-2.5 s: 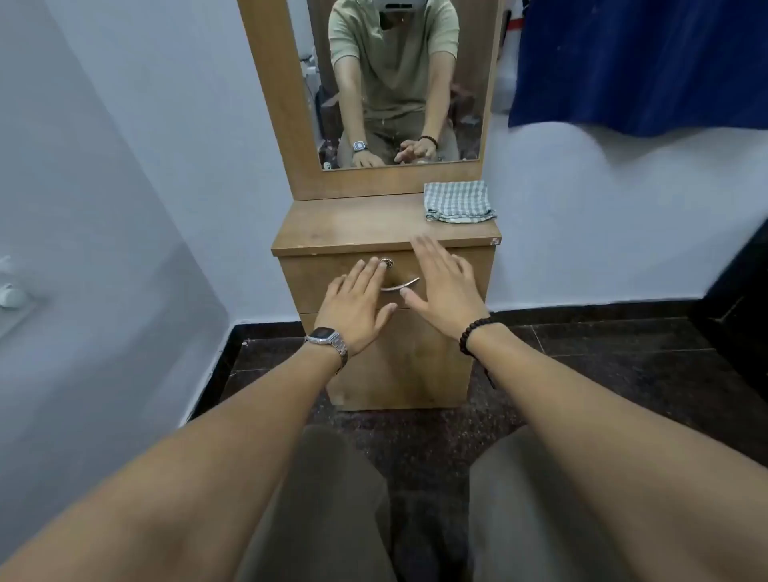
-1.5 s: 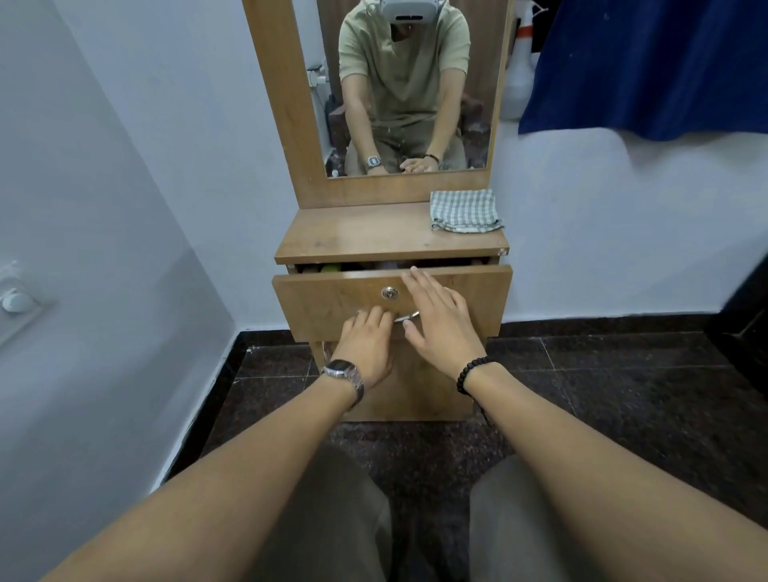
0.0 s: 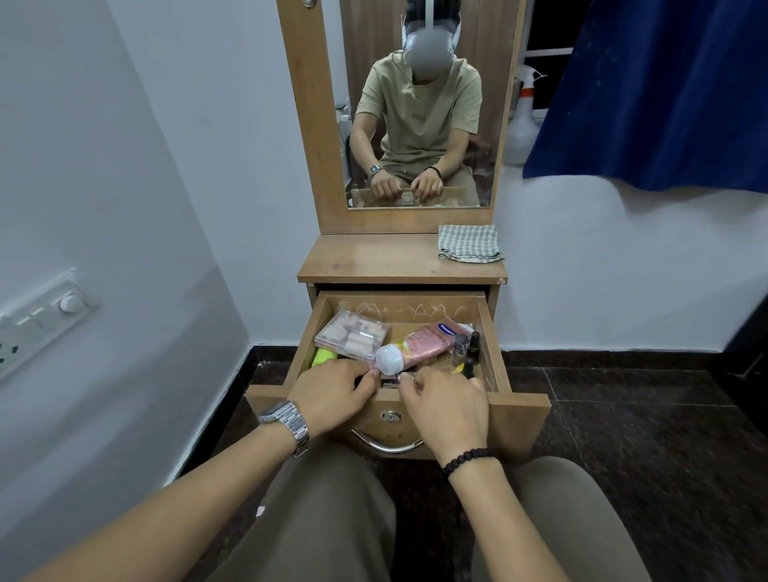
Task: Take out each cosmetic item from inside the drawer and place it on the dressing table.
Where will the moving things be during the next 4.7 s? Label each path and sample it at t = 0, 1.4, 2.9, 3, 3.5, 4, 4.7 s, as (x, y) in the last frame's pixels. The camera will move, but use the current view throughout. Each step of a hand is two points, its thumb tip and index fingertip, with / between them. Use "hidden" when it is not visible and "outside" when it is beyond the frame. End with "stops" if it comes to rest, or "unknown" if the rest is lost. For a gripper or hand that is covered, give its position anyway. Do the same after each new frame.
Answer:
clear plastic makeup case: (353, 334) (362, 330) (344, 250) (343, 248) stops
left hand: (376, 368)/(364, 384) (331, 345)/(333, 338) (337, 263)/(330, 253) (338, 262)/(328, 252) (335, 257)/(328, 246) stops
right hand: (407, 369)/(419, 393) (412, 356)/(424, 388) (409, 349)/(415, 377) stops

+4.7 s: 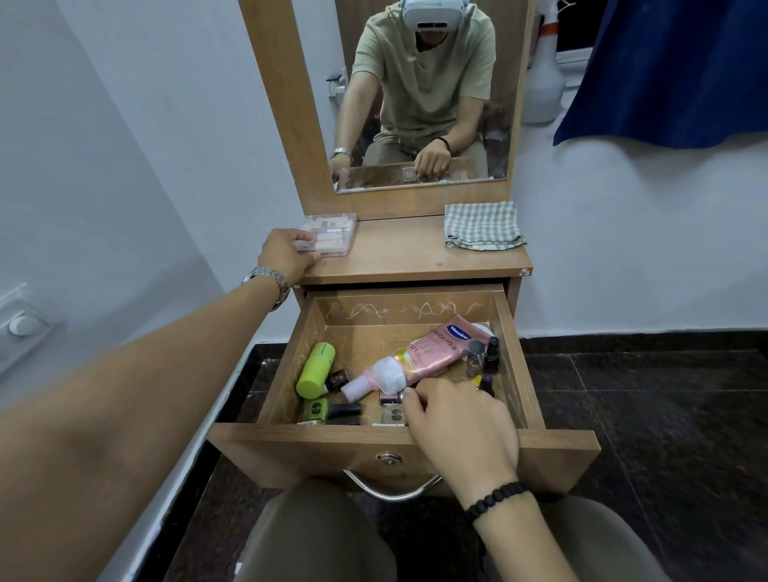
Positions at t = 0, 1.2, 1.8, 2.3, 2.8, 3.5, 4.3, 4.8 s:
pink Vaseline tube: (431, 352) (417, 338) (348, 221) (340, 214) (341, 214) (340, 214) stops
left hand: (319, 252)/(310, 237) (409, 364)/(399, 323) (324, 240)/(331, 204) (314, 222)/(327, 199) (315, 225)/(321, 201) (316, 238)/(324, 221) (318, 247)/(315, 230) (378, 313)/(386, 301)

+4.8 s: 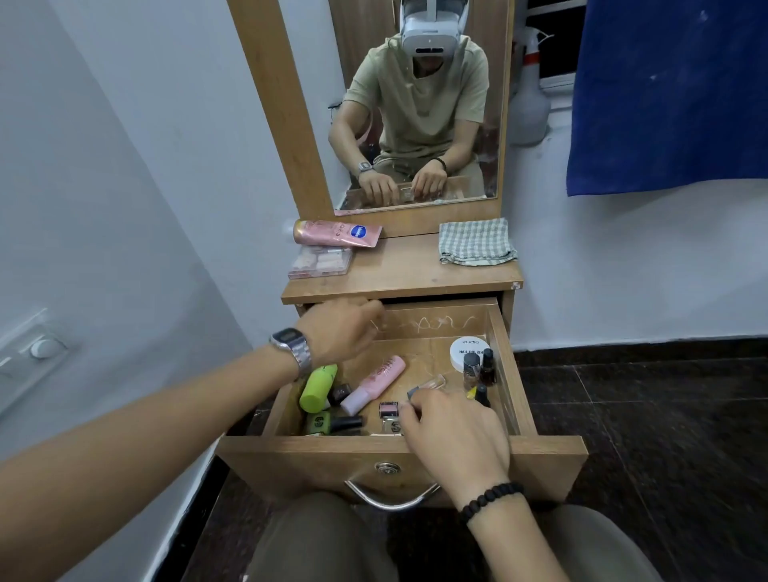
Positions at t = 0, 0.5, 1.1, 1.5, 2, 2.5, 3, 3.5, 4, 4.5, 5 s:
small pink bottle with lilac cap: (374, 384) (383, 388) (329, 282) (313, 277) stops
lime green cylindrical stick: (318, 386) (318, 386) (318, 386) (318, 386) (318, 386) (318, 386) (315, 393) (321, 383) (325, 369) (343, 381) (361, 363)
left hand: (375, 327)/(382, 316) (368, 398)/(377, 364) (316, 285)/(311, 271) (296, 287)/(292, 275) (295, 282)/(296, 271) (309, 346)/(320, 339) (322, 400)/(334, 366) (334, 395)/(335, 359) (332, 396)/(332, 357) (333, 390)/(337, 354) (371, 369)/(378, 334)
right hand: (404, 390)/(413, 412) (406, 390)/(417, 419) (403, 388)/(409, 403) (404, 388)/(413, 411) (403, 388)/(414, 411) (406, 388)/(413, 412) (407, 390)/(412, 415) (407, 390)/(412, 414) (405, 391)/(414, 420) (405, 392)/(414, 417) (400, 394)/(413, 348)

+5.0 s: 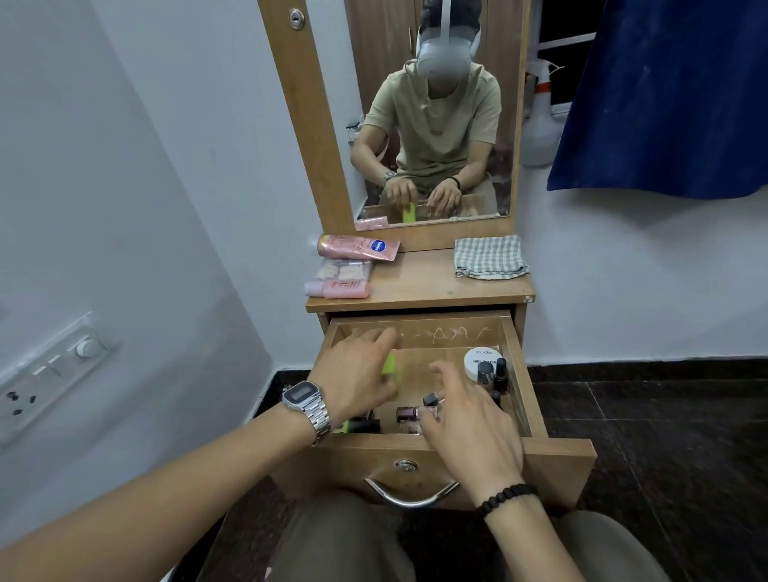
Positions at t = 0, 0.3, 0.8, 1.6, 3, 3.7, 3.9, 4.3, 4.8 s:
lime green cylindrical stick: (389, 364) (435, 381) (441, 379) (408, 264) (398, 239) (388, 258) (376, 261) stops
left hand: (392, 374)/(399, 341) (445, 378)/(447, 343) (343, 388)/(328, 362) (345, 389)/(328, 348) (347, 386)/(329, 349) (346, 387)/(327, 349) (344, 386)/(327, 350) (342, 384)/(326, 349) (341, 390)/(324, 352)
right hand: (420, 397)/(432, 355) (418, 388)/(433, 362) (419, 389)/(448, 363) (399, 279)/(415, 251) (394, 247)/(407, 230) (387, 264)/(395, 238) (375, 274)/(383, 244) (369, 272)/(382, 246) (400, 309)/(413, 316)

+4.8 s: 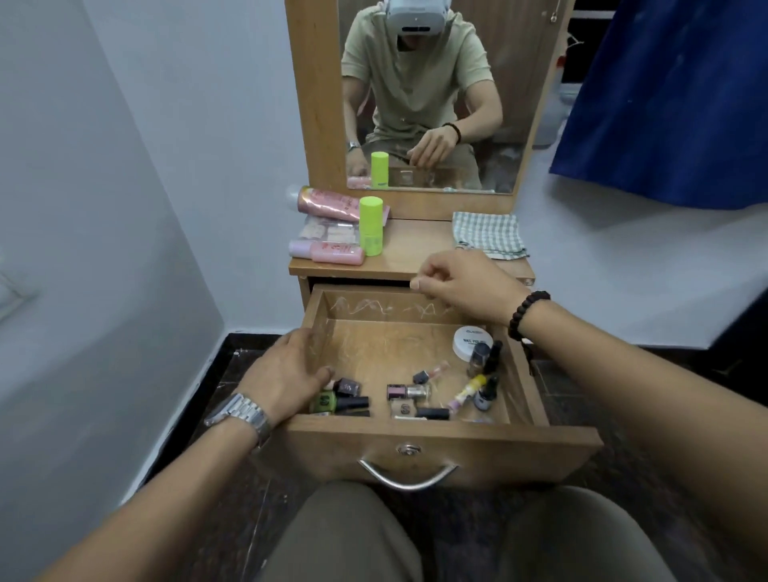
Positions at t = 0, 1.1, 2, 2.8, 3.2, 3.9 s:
round white jar: (472, 342) (459, 336) (406, 240) (396, 227) stops
right hand: (411, 282)/(423, 291) (471, 345)/(465, 318) (397, 250)/(407, 237) (395, 238)/(397, 225) (397, 232)/(394, 224) (428, 228)/(414, 218)

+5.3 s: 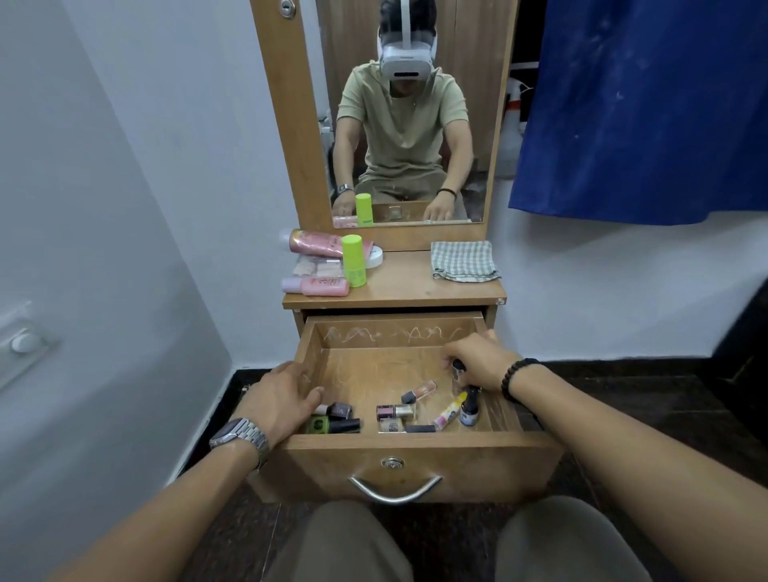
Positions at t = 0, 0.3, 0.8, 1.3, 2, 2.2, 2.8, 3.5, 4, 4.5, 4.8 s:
small clear glass bottle with grey cap: (458, 373) (443, 336) (411, 257) (400, 250) (389, 243) stops
beige nail polish with dark cap: (398, 426) (398, 426) (398, 426) (398, 426) (398, 426) (398, 426) (398, 426) (395, 424) (415, 355) (418, 247) (411, 246)
left hand: (323, 384)/(309, 370) (324, 381)/(312, 365) (328, 379)/(316, 368) (326, 384)/(319, 367) (329, 383)/(321, 370) (328, 383)/(321, 372) (330, 402)/(331, 376) (319, 396)/(330, 400) (318, 395)/(334, 397) (321, 397)/(333, 397) (324, 394)/(340, 392)
right hand: (458, 376)/(442, 369) (437, 338)/(434, 335) (409, 262)/(410, 245) (397, 255)/(404, 240) (387, 255)/(395, 253) (387, 257)/(395, 254) (419, 270)/(408, 254) (413, 415)/(421, 414) (406, 334)/(415, 334) (421, 237)/(421, 228) (416, 232)/(412, 215)

